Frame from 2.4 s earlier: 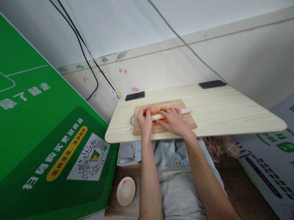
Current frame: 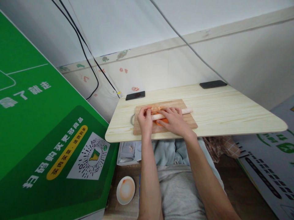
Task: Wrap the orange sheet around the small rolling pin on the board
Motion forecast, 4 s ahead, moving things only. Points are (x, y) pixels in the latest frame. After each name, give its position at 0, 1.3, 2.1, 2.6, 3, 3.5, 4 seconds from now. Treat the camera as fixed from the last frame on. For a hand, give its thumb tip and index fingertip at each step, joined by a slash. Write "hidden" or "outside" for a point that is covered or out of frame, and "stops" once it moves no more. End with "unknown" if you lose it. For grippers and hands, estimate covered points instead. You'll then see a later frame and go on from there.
right hand: (158, 119)/(157, 113) (157, 119)/(156, 114) (157, 117)/(156, 113) (157, 117)/(157, 113) (171, 113)/(169, 109) (176, 110)/(175, 108) (168, 112)/(169, 110)

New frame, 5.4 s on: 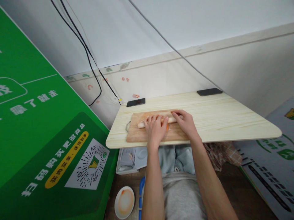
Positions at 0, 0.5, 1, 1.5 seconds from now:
left hand: (166, 117)/(165, 117) (167, 120)/(165, 117) (166, 124)/(165, 118) (166, 126)/(165, 118)

